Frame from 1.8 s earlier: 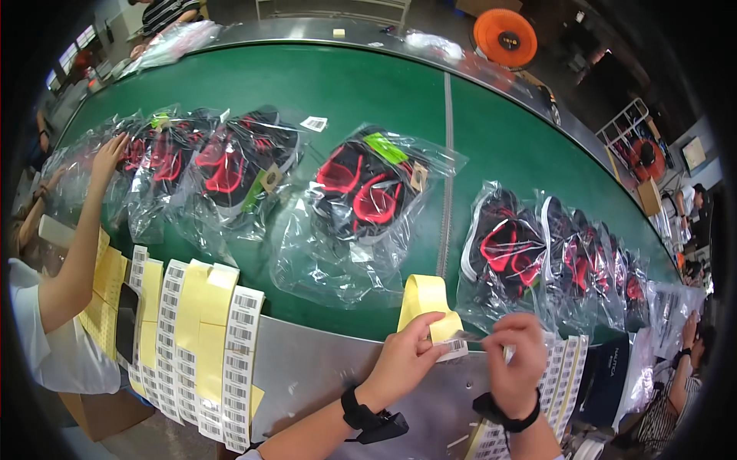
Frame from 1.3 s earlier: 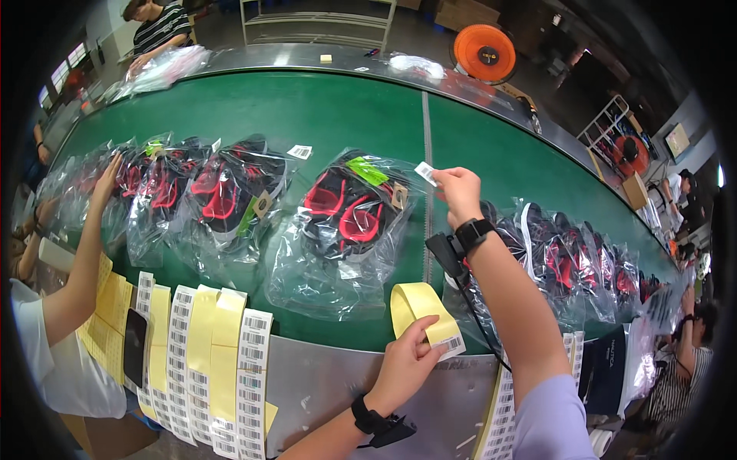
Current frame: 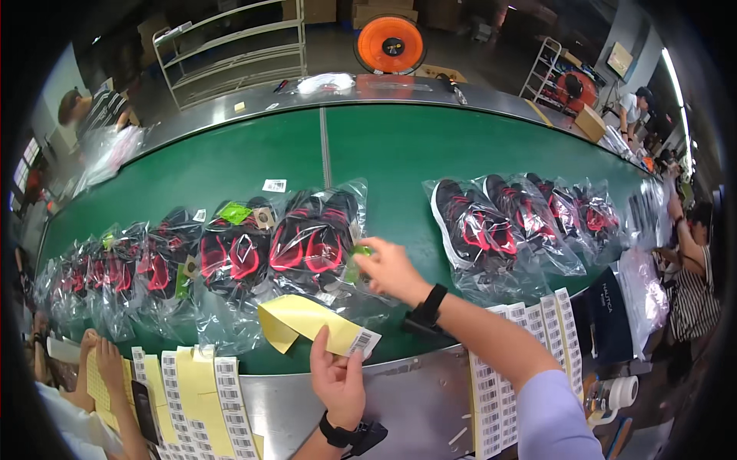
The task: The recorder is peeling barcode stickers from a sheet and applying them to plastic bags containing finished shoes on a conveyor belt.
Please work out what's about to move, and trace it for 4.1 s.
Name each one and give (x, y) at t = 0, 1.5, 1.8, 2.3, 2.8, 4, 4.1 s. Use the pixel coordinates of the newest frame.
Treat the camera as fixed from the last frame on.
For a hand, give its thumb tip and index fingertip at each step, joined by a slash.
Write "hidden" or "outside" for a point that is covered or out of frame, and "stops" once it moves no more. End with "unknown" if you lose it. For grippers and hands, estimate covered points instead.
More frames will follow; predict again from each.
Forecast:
yellow label backing strip: (309, 319) (417, 338) (398, 343) (396, 328) (375, 322) (357, 322) (362, 322)
bagged black and red shoes with green tag: (311, 244) (285, 261) stops
white barcode sticker: (364, 342) hidden hidden hidden (401, 304) (324, 227) (324, 227)
left hand: (361, 354)/(324, 325) (415, 365)/(417, 351) (400, 364)/(402, 352) (414, 369)/(410, 346) (410, 350)/(407, 330) (408, 338)/(405, 329) (417, 340)/(414, 332)
right hand: (359, 254)/(361, 245) (441, 364)/(441, 353) (429, 366)/(429, 364) (437, 366)/(442, 363) (441, 294)/(441, 291) (486, 322)/(478, 312) (499, 329)/(491, 321)

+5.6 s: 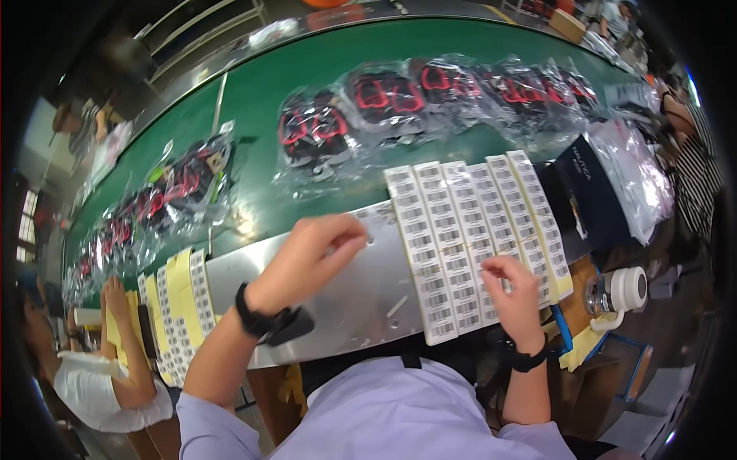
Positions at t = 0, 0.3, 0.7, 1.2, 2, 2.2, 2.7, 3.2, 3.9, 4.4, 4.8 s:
long barcode sticker strip: (476, 239) (476, 239) (471, 236) (487, 222) (355, 101) (308, 298) (318, 286) (302, 279) (296, 251) (302, 251) (344, 277)
bagged black and red shoes: (313, 129) (313, 129) (313, 129) (313, 129) (313, 129) (313, 129) (313, 129) (313, 129) (313, 129) (313, 129) (225, 157)
white barcode sticker: hidden hidden hidden hidden hidden (276, 266) (276, 226) (274, 210) hidden hidden hidden
left hand: (363, 249)/(364, 242) (449, 180)/(444, 162) (451, 171)/(443, 163) (474, 162)/(464, 158) (303, 93)/(310, 100) (295, 251)/(300, 223) (283, 229)/(288, 212) (286, 220)/(292, 209) (289, 212)/(290, 198) (292, 214)/(282, 192) (317, 237)/(317, 215)
right hand: (488, 275)/(490, 265) (473, 297)/(479, 281) (471, 301)/(476, 287) (484, 225)/(502, 192) (477, 219)/(473, 206) (448, 179)/(436, 172) (305, 248)/(305, 251) (306, 208)/(306, 201) (302, 200)/(300, 195) (268, 162)/(264, 154) (246, 171)/(242, 127)

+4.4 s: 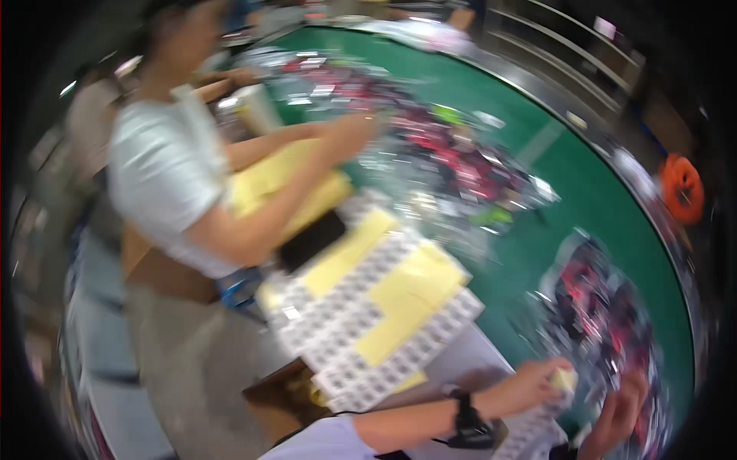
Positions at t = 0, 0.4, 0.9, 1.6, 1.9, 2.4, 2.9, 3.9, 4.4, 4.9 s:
long barcode sticker strip: (532, 426) (517, 448) (526, 434) (527, 436) (530, 433) (534, 433) (527, 418) (533, 439) (532, 445) (540, 446)
bagged black and red shoes: (585, 293) (569, 271) (567, 252) stops
bagged black and red shoes: (628, 345) (628, 345) (628, 345) (628, 345) (628, 345) (628, 345) (575, 282) stops
white barcode sticker: hidden hidden (592, 241) (605, 234) (583, 237) (576, 234) (576, 234) hidden hidden hidden
left hand: (555, 393)/(567, 368) (538, 417)/(551, 399) (531, 412)/(543, 393) (531, 417)/(544, 398) (535, 415)/(548, 394) (539, 409)/(552, 379) (537, 374)/(545, 360) (555, 405)/(565, 394) (554, 407)/(563, 394) (559, 408)/(568, 392)
right hand: (608, 380)/(613, 371) (555, 287)/(591, 256) (590, 246)/(592, 247) (588, 257)/(598, 245) (582, 239)/(587, 241) (610, 261)/(617, 241) (571, 316)/(588, 288) (565, 410)/(572, 400) (568, 414)/(579, 403) (571, 414)/(584, 401)

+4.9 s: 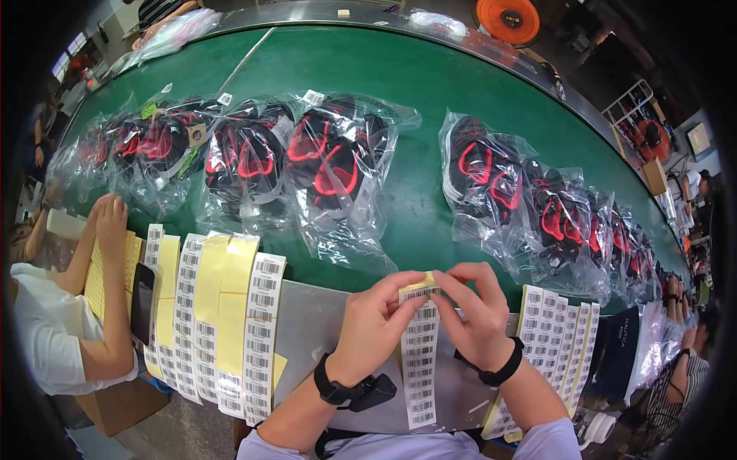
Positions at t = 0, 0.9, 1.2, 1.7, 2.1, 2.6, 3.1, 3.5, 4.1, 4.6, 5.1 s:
long barcode sticker strip: (419, 354) (450, 329) (458, 330) (464, 331) (475, 333) (480, 332) (488, 328) (491, 327) (497, 327) stops
bagged black and red shoes: (486, 175) (486, 175) (486, 175) (486, 175) (486, 175) (486, 175) (472, 167) (442, 167) (442, 167) (442, 167) (439, 160)
white barcode sticker: (417, 294) (438, 100) (441, 108) (440, 110) (423, 111) (430, 125) (430, 125) (430, 125) (405, 122) (388, 120) (359, 109)
left hand: (417, 298)/(418, 273) (434, 305)/(422, 267) (444, 313)/(433, 273) (456, 313)/(443, 273) (466, 315)/(453, 274) (468, 311)/(455, 272) (475, 310)/(465, 272) (478, 312)/(467, 274) (496, 309)/(485, 270) (492, 311)/(481, 270) (489, 314)/(480, 275)
right hand: (438, 297)/(438, 277) (401, 134)/(430, 120) (416, 141)/(440, 124) (419, 150)/(442, 126) (420, 121)/(425, 123) (421, 132)/(427, 114) (487, 190)/(500, 164) (408, 101)/(409, 91) (410, 126)/(416, 130) (393, 128)/(398, 130) (445, 150)/(456, 128)

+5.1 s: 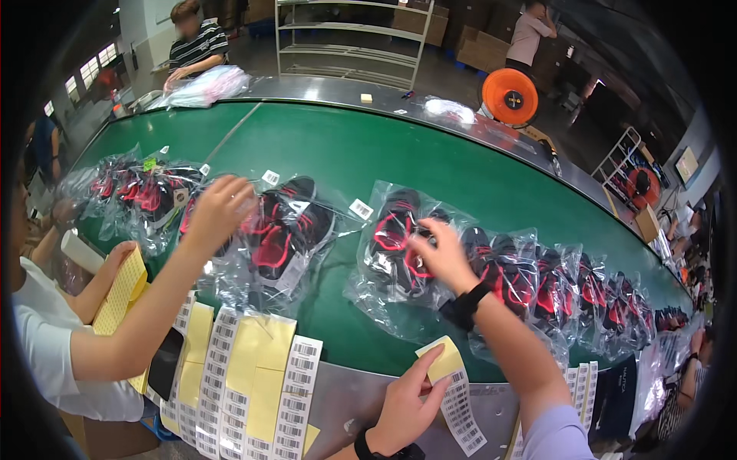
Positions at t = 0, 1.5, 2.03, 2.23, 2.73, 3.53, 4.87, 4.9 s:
long barcode sticker strip: (454, 394) (444, 394) (436, 404) (436, 404) (435, 381) (441, 376) (449, 386) (450, 386)
bagged black and red shoes: (403, 244) (318, 237) stops
white barcode sticker: hidden hidden hidden hidden (410, 332) (386, 214) (363, 207) (363, 207)
left hand: (445, 381)/(435, 346) (420, 367)/(419, 352) (424, 362)/(426, 351) (425, 362)/(427, 351) (419, 365)/(403, 330) (435, 373)/(417, 338) (443, 379)/(444, 363) (445, 380)/(446, 364)
right hand: (410, 235)/(422, 213) (434, 340)/(431, 336) (441, 356)/(443, 350) (443, 357)/(447, 352) (460, 321)/(463, 314) (410, 206)/(409, 192) (461, 369)/(462, 363) (462, 370)/(464, 362)

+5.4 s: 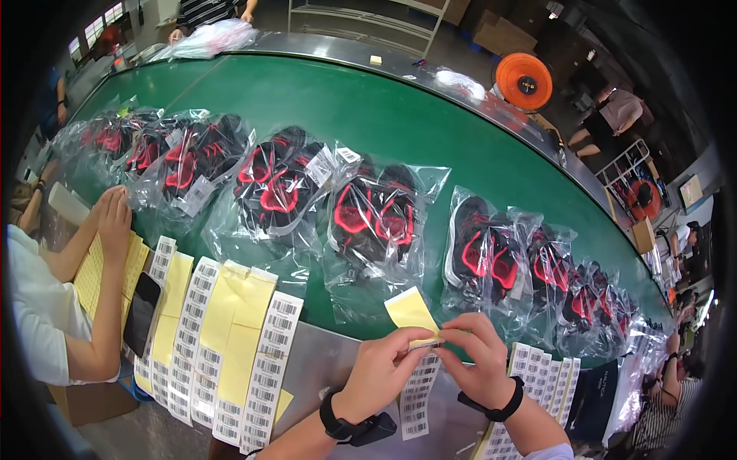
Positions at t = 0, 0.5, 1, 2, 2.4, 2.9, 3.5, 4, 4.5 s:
long barcode sticker strip: (423, 359) (425, 363) (426, 361) (438, 353) (438, 349) (440, 353) (415, 329) (424, 349) (430, 352)
bagged black and red shoes: (486, 252) (486, 252) (486, 252) (486, 252) (486, 252) (486, 252) (406, 210) (391, 208) (391, 208)
white barcode sticker: hidden hidden (434, 337) (417, 152) (392, 149) (395, 143) stops
left hand: (426, 349)/(429, 331) (432, 348)/(436, 332) (431, 344)/(435, 329) (433, 354)/(427, 317) (438, 353)/(430, 316) (437, 356)/(432, 319) (408, 340)/(409, 318) (420, 344)/(420, 324) (432, 344)/(436, 332)
right hand: (441, 348)/(446, 338) (448, 350)/(450, 338) (449, 348)/(449, 334) (449, 172)/(451, 169) (400, 156)/(404, 157) (467, 193)/(466, 173) (442, 219)/(443, 213) (451, 216)/(447, 222) (450, 350)/(455, 347)

